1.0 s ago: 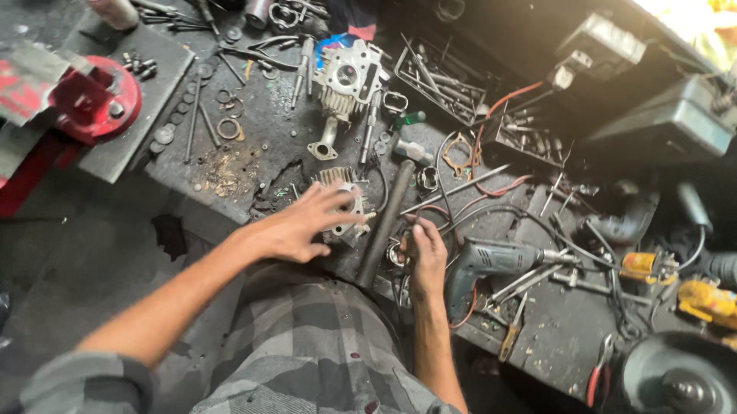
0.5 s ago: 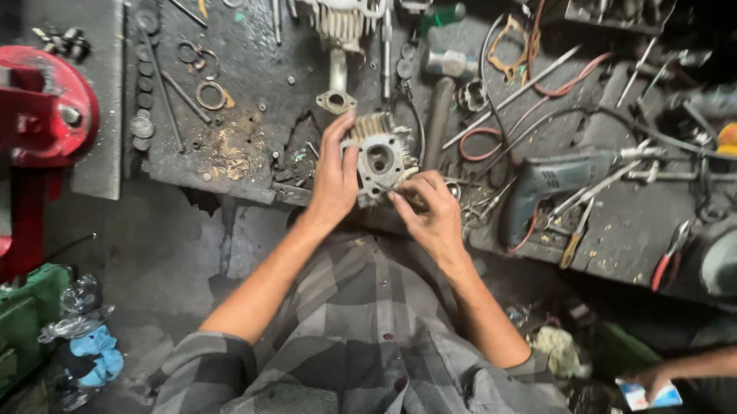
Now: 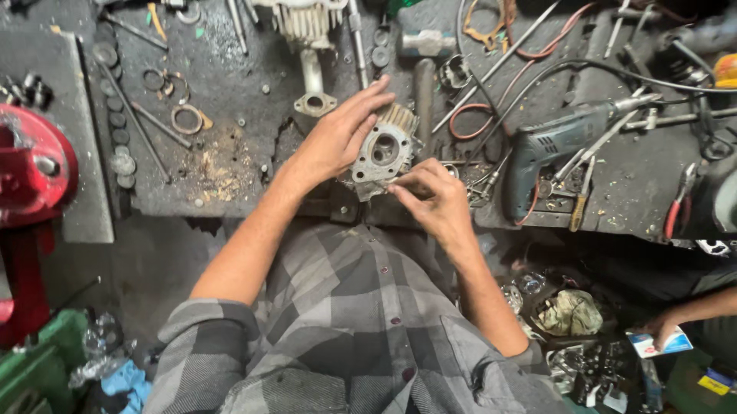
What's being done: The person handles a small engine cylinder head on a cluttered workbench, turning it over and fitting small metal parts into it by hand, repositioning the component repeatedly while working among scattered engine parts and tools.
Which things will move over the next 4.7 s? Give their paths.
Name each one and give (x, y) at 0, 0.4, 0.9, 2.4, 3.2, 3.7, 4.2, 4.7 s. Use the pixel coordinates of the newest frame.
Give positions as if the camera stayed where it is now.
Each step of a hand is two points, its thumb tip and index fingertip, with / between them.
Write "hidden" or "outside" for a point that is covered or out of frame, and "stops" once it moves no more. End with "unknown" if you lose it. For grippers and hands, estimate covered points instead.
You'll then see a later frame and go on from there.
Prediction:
thin metal pin tool: hidden hidden hidden (440, 177) (422, 171) (426, 165) (428, 174) (423, 175)
left hand: (373, 118)/(390, 94) (371, 116)/(385, 91) (383, 110)/(390, 96) (386, 100)/(394, 91) stops
right hand: (390, 191)/(396, 183) (394, 186)/(400, 178) (504, 94)/(513, 99) (423, 162)/(427, 155) (402, 174)/(407, 166) (415, 158)/(422, 152) (404, 172)/(410, 164) (396, 175)/(402, 168)

